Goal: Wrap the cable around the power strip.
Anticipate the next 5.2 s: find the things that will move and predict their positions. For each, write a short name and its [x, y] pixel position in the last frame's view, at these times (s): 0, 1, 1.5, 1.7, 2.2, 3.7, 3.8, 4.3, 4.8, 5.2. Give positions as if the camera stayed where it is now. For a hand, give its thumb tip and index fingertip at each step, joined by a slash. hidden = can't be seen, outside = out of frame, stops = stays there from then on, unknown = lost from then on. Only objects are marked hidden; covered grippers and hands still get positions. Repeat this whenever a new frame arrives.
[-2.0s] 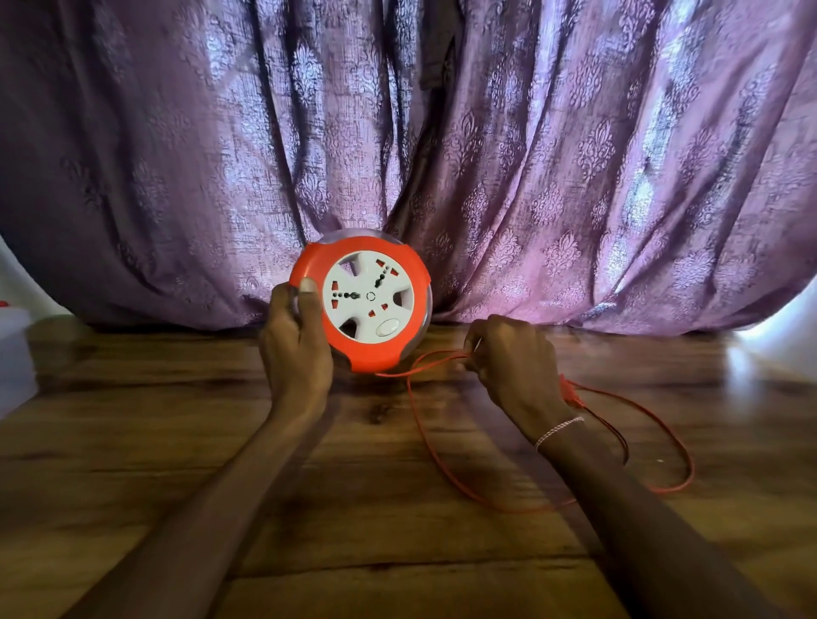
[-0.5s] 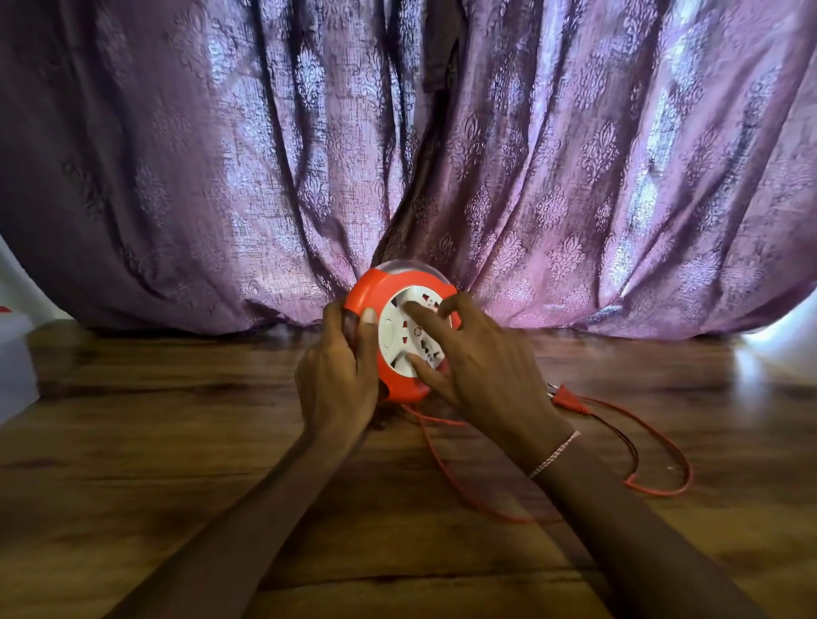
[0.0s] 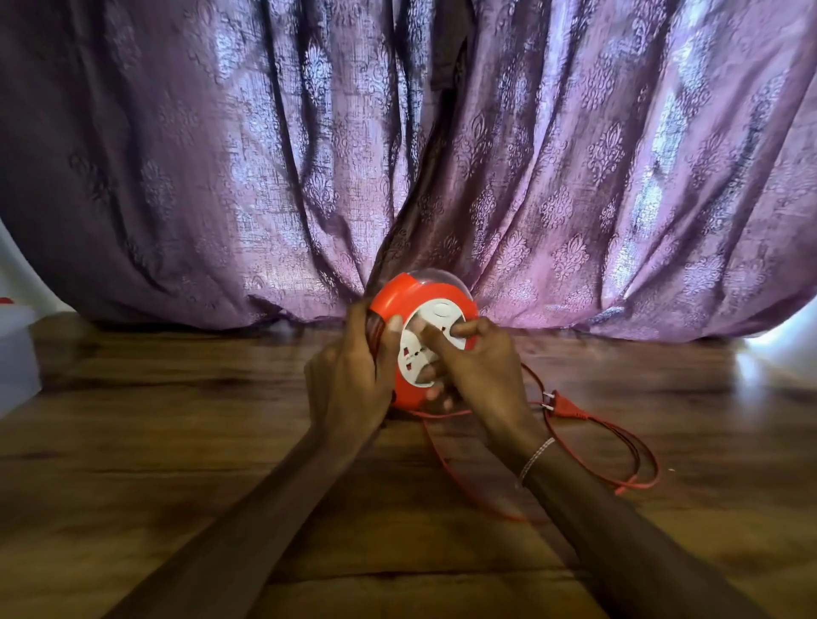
round red and white power strip reel with cable: [424, 340] [413, 342] [417, 338] [415, 332] [415, 332] [407, 318] [406, 317] [422, 333] [409, 324] [426, 334]
left hand: [400, 316]/[380, 304] [383, 317]/[369, 309] [382, 319]/[370, 315] [380, 317]/[368, 317] [378, 314]/[366, 310] [365, 299]/[357, 307] [362, 299]/[355, 308] [391, 311]/[374, 302] [370, 302]/[358, 300] [399, 315]/[379, 303]
right hand: [418, 316]/[449, 326] [397, 362]/[418, 311] [413, 315]/[445, 325] [421, 316]/[441, 325] [405, 362]/[408, 302] [408, 347]/[425, 296] [409, 352]/[416, 296] [403, 335]/[442, 307] [409, 361]/[410, 298] [426, 306]/[456, 320]

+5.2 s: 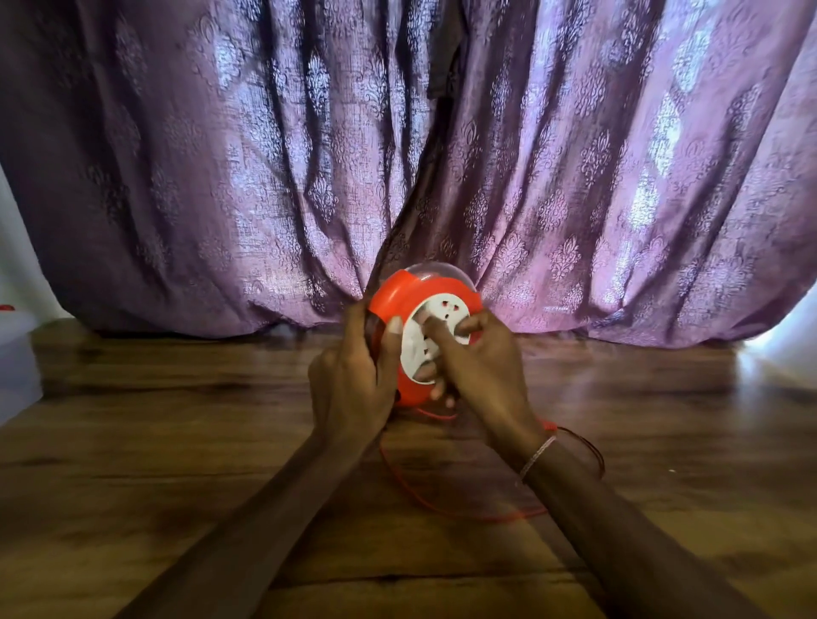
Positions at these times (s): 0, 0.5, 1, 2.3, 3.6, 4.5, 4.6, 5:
round red and white power strip reel with cable: [426, 336] [414, 329] [414, 322] [392, 310] [402, 316] [424, 329] [414, 322] [418, 325]
left hand: [399, 317]/[379, 305] [378, 310]/[365, 306] [381, 306]/[363, 298] [334, 295]/[341, 310] [359, 301]/[353, 302] [391, 312]/[374, 306] [375, 307]/[363, 307] [376, 306]/[363, 300]
right hand: [426, 309]/[456, 322] [410, 359]/[411, 301] [416, 324]/[454, 306] [433, 318]/[448, 301] [406, 344]/[407, 289] [428, 302]/[446, 327] [424, 317]/[457, 317] [408, 355]/[417, 297]

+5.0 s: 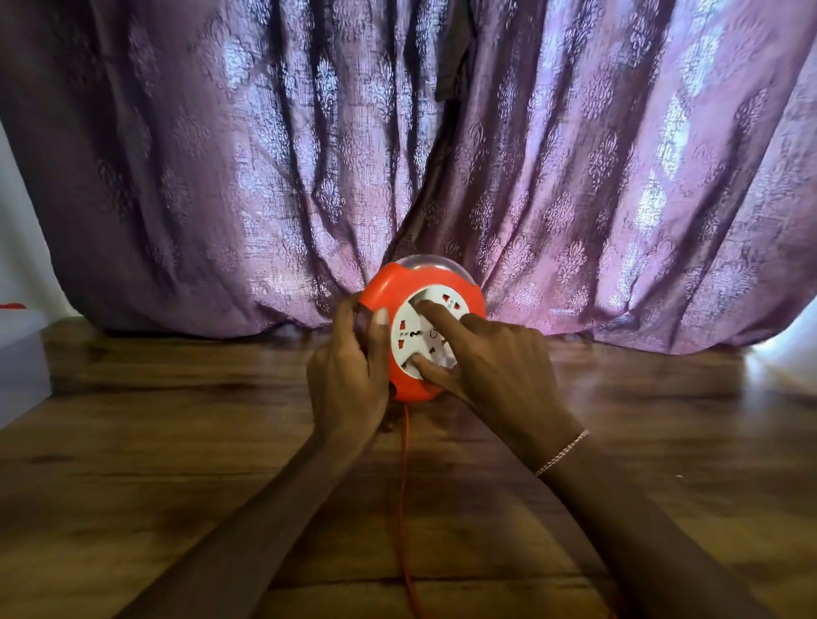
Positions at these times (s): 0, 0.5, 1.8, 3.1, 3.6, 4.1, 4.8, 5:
left hand: [381, 309]/[369, 303] [383, 310]/[370, 305] [386, 314]/[373, 310] [373, 308]/[365, 311] [405, 316]/[389, 306] [376, 307]/[371, 311] [384, 315]/[377, 312] [384, 314]/[377, 310]
right hand: [413, 358]/[423, 300] [417, 335]/[459, 317] [415, 369]/[417, 310] [413, 365]/[417, 305] [427, 316]/[468, 321] [420, 364]/[429, 302] [415, 359]/[429, 298] [411, 353]/[431, 295]

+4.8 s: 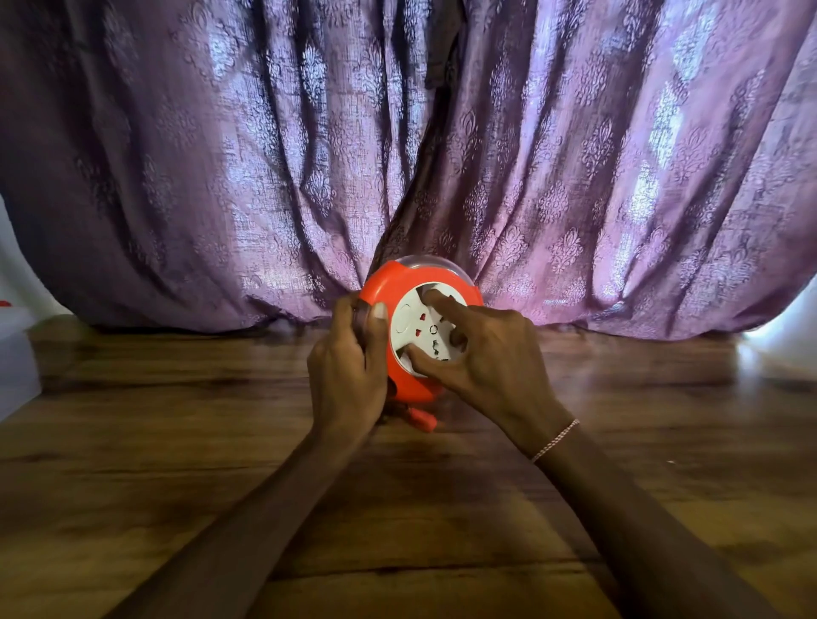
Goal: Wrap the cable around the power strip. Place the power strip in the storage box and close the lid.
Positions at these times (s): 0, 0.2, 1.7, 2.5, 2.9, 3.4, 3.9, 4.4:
round red and white power strip reel with cable: [421, 328] [422, 326] [394, 312] [309, 400] [221, 455] [224, 466] stops
clear plastic box lid: [12, 320] [12, 320] [12, 320] [12, 320] [12, 320] [12, 320] [12, 320] outside
left hand: [376, 306]/[369, 303] [375, 305]/[369, 301] [338, 321]/[352, 317] [261, 392]/[262, 402] [165, 450]/[143, 463] [94, 404]/[84, 477] outside outside
right hand: [408, 349]/[421, 288] [404, 344]/[423, 285] [435, 339]/[427, 325] [348, 377]/[346, 387] [285, 430]/[274, 424] [257, 357]/[256, 364] outside/[3, 271] outside

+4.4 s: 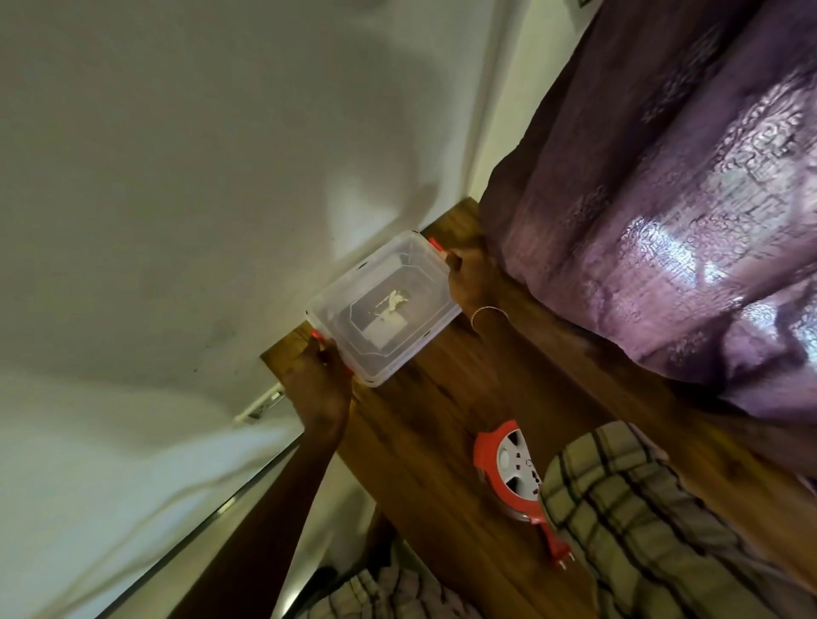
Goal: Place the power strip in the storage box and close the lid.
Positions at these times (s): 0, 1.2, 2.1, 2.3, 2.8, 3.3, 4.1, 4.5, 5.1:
clear plastic box lid: [387, 306] [388, 306] [389, 311] [389, 312] [388, 313] [386, 307] [407, 292] [563, 364] [582, 375]
left hand: [330, 345]/[332, 344] [322, 348]/[328, 352] [323, 352]/[330, 366] [324, 352]/[331, 370] [325, 349]/[332, 369] [316, 347]/[325, 359] [330, 341]/[318, 327] [453, 373]/[458, 352] [511, 366]/[520, 352]
right hand: [450, 254]/[448, 259] [446, 266]/[455, 285] [440, 274]/[463, 276] [440, 274]/[464, 275] [442, 276]/[469, 266] [443, 272]/[463, 268] [485, 273]/[489, 268] [660, 323]/[629, 327] [654, 417]/[646, 400]

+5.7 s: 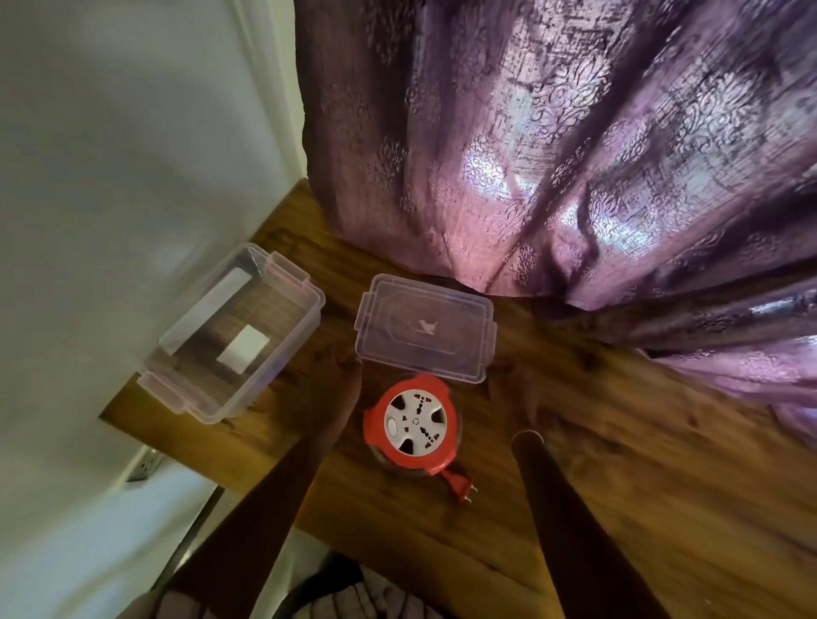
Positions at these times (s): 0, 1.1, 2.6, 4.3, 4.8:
round red and white power strip reel with cable: [414, 424] [254, 327] [233, 349] stops
clear plastic box lid: [425, 328] [425, 328] [425, 328] [285, 290] [183, 306]
left hand: [358, 356]/[353, 358] [187, 338]/[207, 333] [199, 356]/[180, 351] [161, 301]/[170, 304] [44, 357]/[46, 357]
right hand: [493, 367]/[484, 375] [326, 318]/[324, 312] [251, 329]/[257, 304] [389, 286]/[389, 272] [296, 247]/[294, 243]

